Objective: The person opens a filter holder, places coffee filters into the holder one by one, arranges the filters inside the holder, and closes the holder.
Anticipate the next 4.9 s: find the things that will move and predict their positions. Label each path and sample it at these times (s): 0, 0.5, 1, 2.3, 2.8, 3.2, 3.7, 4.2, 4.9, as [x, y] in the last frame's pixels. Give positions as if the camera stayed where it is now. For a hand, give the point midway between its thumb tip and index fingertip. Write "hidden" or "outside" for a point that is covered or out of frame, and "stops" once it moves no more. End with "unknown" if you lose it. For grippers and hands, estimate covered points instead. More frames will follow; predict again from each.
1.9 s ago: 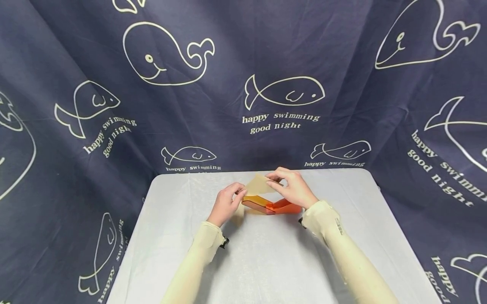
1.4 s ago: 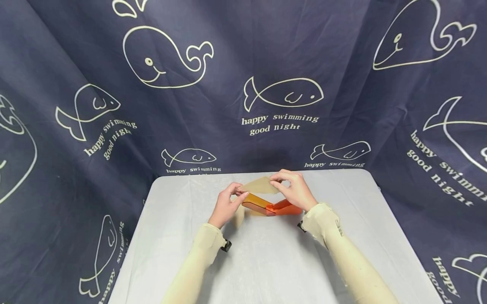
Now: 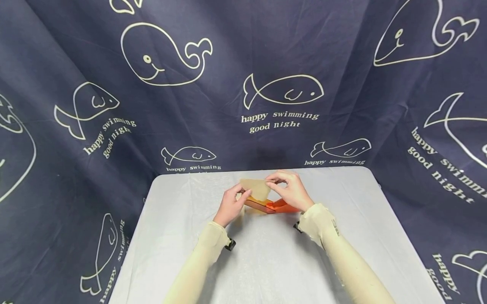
orange translucent filter holder with hinged lid: [275, 207] [275, 207] [275, 207] [275, 207] [275, 207] [281, 206] [282, 206] stops
brown paper coffee filter: [257, 188] [257, 189] [258, 188] [263, 185] [271, 187] [285, 192] [289, 195] [291, 198] [292, 199]
left hand: [255, 193] [255, 195] [257, 195] [261, 186] [270, 187] [284, 191] [289, 194] [291, 199] [291, 204]
right hand: [270, 183] [267, 183] [268, 183] [273, 181] [311, 177] [309, 185] [308, 190] stops

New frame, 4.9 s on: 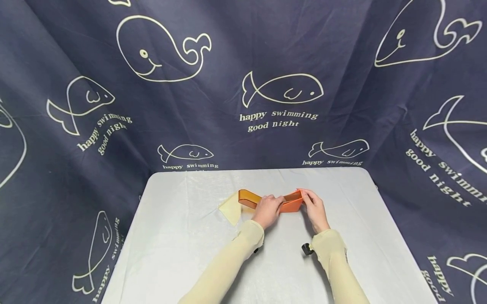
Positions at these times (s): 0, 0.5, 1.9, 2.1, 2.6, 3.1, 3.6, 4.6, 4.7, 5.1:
orange translucent filter holder with hinged lid: [283, 207] [284, 206] [274, 206] stops
brown paper coffee filter: [231, 208] [231, 208] [231, 208] [231, 208] [231, 208] [227, 205] [221, 190] [233, 186] [235, 187] [248, 192]
left hand: [289, 204] [288, 205] [232, 207] [231, 208] [232, 207] [225, 200] [216, 187] [230, 182] [232, 182] [245, 185]
right hand: [306, 190] [306, 190] [304, 188] [304, 189] [304, 188] [304, 189] [304, 190] [309, 182] [308, 180] [272, 182]

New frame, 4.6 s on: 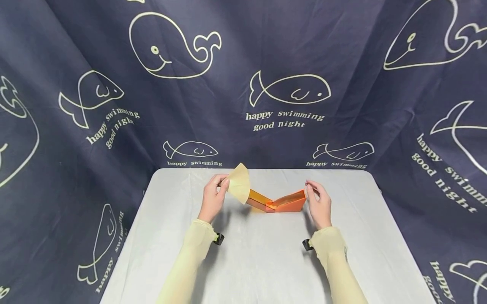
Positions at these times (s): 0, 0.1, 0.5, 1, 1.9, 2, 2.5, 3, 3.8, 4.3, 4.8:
brown paper coffee filter: [239, 183] [242, 185] [254, 190] [261, 192] [261, 186] [261, 186] [260, 189] [261, 187] [261, 189] [264, 191] [265, 189]
left hand: [235, 180] [236, 180] [250, 184] [257, 188] [256, 190] [256, 190] [258, 191] [254, 190] [256, 189] [257, 192] [262, 195]
right hand: [313, 183] [312, 180] [277, 181] [276, 182] [283, 178] [282, 175] [271, 182] stops

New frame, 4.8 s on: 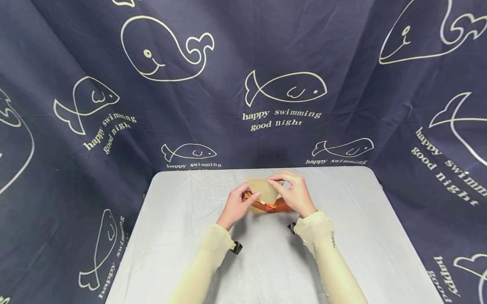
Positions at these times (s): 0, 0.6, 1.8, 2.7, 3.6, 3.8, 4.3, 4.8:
brown paper coffee filter: [263, 189] [265, 192] [274, 185] [286, 188] [291, 194] stops
left hand: [261, 195] [262, 196] [268, 188] [281, 190] [286, 196] [286, 198] [284, 201] [283, 203]
right hand: [273, 181] [272, 180] [311, 171] [309, 187] stops

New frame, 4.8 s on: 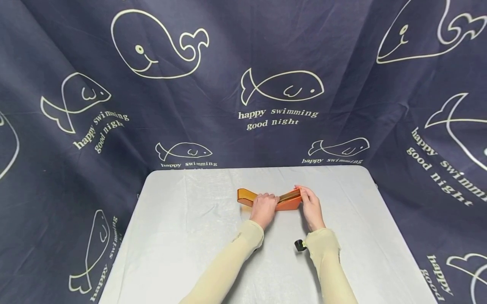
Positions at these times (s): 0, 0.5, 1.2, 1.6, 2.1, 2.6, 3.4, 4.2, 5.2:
orange translucent filter holder with hinged lid: [280, 204] [280, 205] [275, 204] [274, 204] [275, 204] [278, 201] [287, 200] [285, 200] [256, 200]
left hand: [280, 203] [281, 202] [259, 188] [253, 193] [258, 194] [269, 194] [286, 204] [280, 206] [252, 203]
right hand: [304, 187] [304, 187] [304, 187] [304, 188] [304, 188] [304, 188] [308, 188] [302, 189] [271, 189]

